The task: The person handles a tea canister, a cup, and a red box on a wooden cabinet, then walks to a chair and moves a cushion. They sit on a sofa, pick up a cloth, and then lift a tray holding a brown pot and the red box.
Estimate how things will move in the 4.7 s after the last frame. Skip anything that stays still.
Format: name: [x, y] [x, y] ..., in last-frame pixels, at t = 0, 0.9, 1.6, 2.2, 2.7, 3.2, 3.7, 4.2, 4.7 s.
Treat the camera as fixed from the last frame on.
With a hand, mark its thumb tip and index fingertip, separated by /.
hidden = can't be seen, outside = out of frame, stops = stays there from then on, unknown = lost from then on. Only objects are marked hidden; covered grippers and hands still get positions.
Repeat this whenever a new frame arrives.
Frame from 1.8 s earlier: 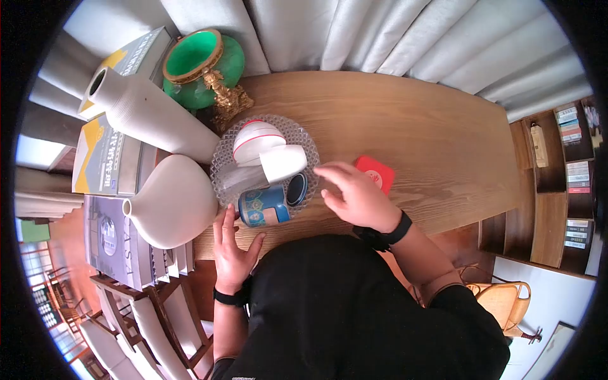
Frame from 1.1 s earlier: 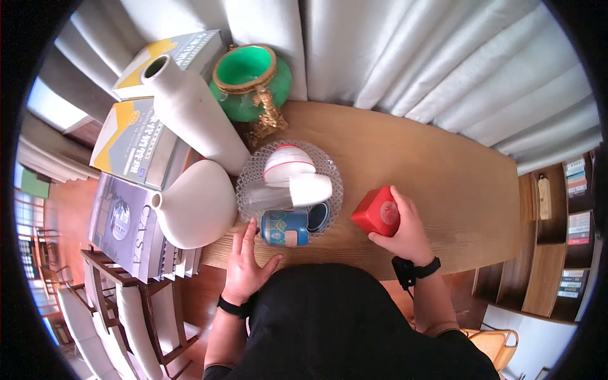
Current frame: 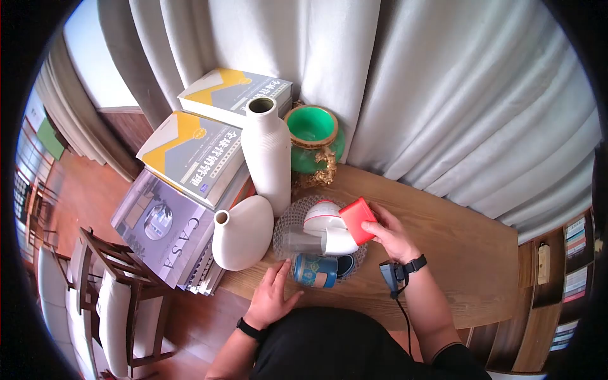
left hand: [301, 293]/[289, 260] [299, 288]/[292, 257] [289, 296]/[283, 272] [287, 289]/[275, 275] [282, 281]/[276, 282] stops
right hand: [365, 223]/[364, 204] [351, 220]/[358, 205] [370, 225]/[369, 211] [360, 228]/[365, 209] [358, 229]/[368, 208] [357, 236]/[376, 207] unknown

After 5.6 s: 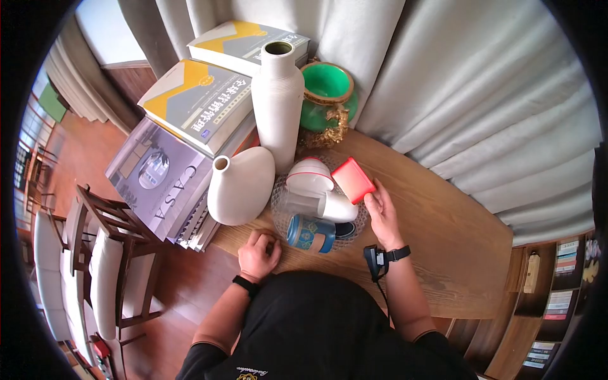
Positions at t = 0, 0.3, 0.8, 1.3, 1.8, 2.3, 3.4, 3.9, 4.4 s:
left hand: [278, 242]/[273, 244] [278, 242]/[272, 244] [277, 242]/[272, 243] [275, 243]/[269, 242] [276, 244]/[268, 242] [275, 246]/[268, 244] [283, 275]/[280, 258] [292, 284]/[281, 261] [290, 284]/[280, 260]
right hand: [367, 196]/[376, 179] [364, 197]/[370, 177] [353, 198]/[366, 173] [379, 217]/[386, 199] [371, 251]/[391, 218] unknown

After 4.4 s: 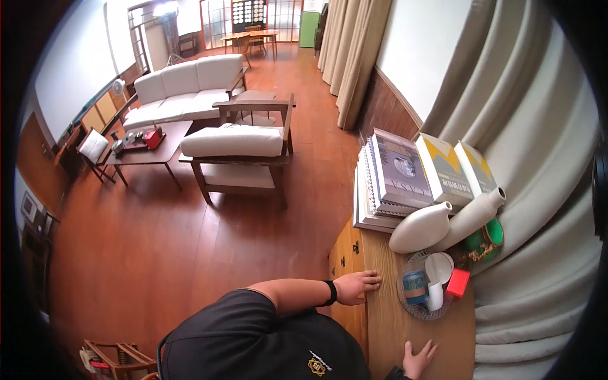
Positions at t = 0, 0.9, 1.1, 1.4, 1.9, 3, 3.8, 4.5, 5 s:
large white armchair back cushion: [233, 142] [233, 142] [233, 142] [233, 142] [233, 142] [233, 142] [233, 142] [233, 142] [233, 120]
left hand: [362, 300]/[378, 283] [238, 303]/[234, 304] [243, 314]/[240, 315] [231, 301]/[230, 304] [225, 301]/[224, 308] [212, 274]/[213, 280] [186, 239]/[188, 243] [192, 255]/[194, 254] [184, 227]/[189, 229]
right hand: [408, 345]/[434, 341] [345, 335]/[369, 329] [332, 327]/[354, 319] [308, 317]/[328, 307] [300, 308]/[319, 301] [299, 241]/[307, 244] [241, 180]/[249, 162] [234, 148]/[226, 142] [239, 113]/[236, 106]

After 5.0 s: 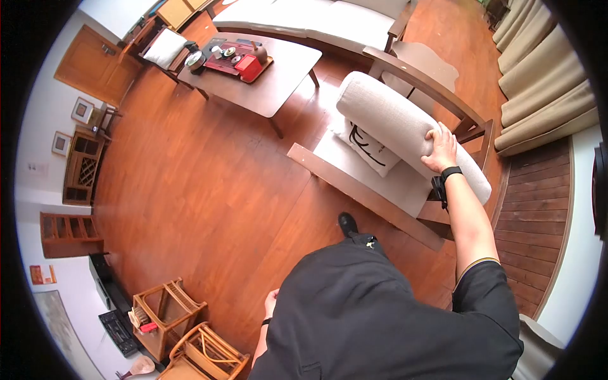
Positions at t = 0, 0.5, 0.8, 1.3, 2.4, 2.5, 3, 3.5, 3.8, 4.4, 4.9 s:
large white armchair back cushion: [404, 131] [406, 121] [409, 117] [407, 117] [366, 85] [367, 84] [402, 111] [407, 119] [408, 120] [405, 125] [403, 141]
left hand: [278, 291]/[283, 290] [270, 299]/[276, 299] [264, 301]/[270, 300] [270, 290]/[275, 289] [314, 292]/[314, 292] [315, 292]/[315, 293] [310, 299]/[313, 296] [249, 273]/[252, 275] [257, 288]/[260, 289] [281, 301]/[283, 303] [275, 279]/[277, 281]
right hand: [427, 156]/[429, 137] [427, 140]/[436, 120] [430, 133]/[439, 115] [432, 129]/[442, 111] [432, 121]/[442, 100] [433, 121]/[441, 100] [433, 126]/[442, 109] [430, 130]/[440, 114] [429, 132]/[440, 116] [426, 140]/[437, 123] [413, 170]/[427, 147]

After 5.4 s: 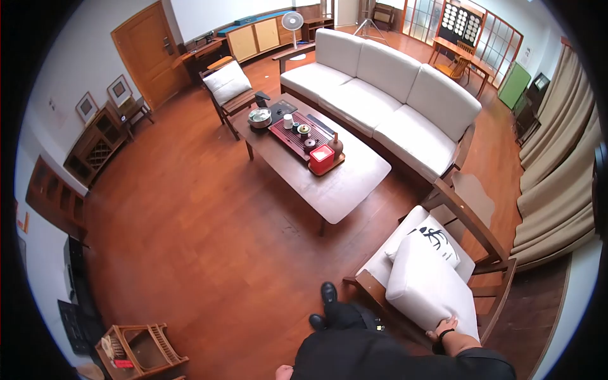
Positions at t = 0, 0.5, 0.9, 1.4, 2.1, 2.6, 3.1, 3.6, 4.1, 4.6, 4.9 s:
large white armchair back cushion: [430, 288] [428, 290] [428, 288] [417, 232] stops
left hand: [292, 366]/[295, 368] [258, 317]/[256, 319] [255, 282]/[252, 284] [260, 230]/[260, 230] [283, 227]/[279, 227] [338, 189]/[334, 184] [351, 180]/[345, 179] [362, 170]/[358, 171] [361, 170]/[361, 175] [393, 131]/[395, 136] [396, 135]/[399, 140]
right hand: [426, 334]/[445, 320] [412, 334]/[425, 337] [404, 331]/[410, 335] [363, 264]/[369, 270] [397, 255]/[396, 261] [409, 274]/[410, 279] [412, 261]/[414, 270] [439, 201]/[443, 207] [442, 177]/[442, 183] [444, 135]/[443, 137] [440, 146]/[441, 150]

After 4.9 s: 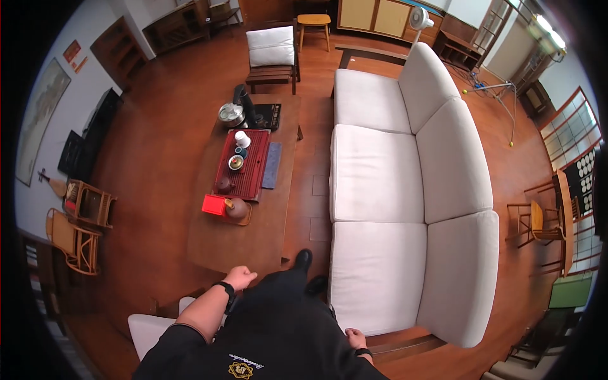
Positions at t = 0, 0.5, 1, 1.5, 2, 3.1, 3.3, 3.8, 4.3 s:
blue-grey tea cloth: [272, 165] [272, 165] [272, 165] [272, 165] [272, 165] [272, 165] [272, 165] [272, 168] [275, 184]
left hand: [256, 275]/[248, 282] [258, 259]/[257, 266] [267, 252]/[262, 267] [292, 225]/[295, 230] [319, 219]/[320, 224] [319, 221]/[297, 238] [318, 221]/[297, 238] [319, 223]/[299, 239] [313, 218]/[295, 230]
right hand: [347, 328]/[347, 329] [354, 279]/[360, 283] [333, 228]/[343, 228] [317, 152]/[325, 153] [305, 152]/[302, 151] [316, 169]/[303, 167] [314, 171]/[301, 168] [278, 175]/[271, 171] [282, 180]/[281, 183]

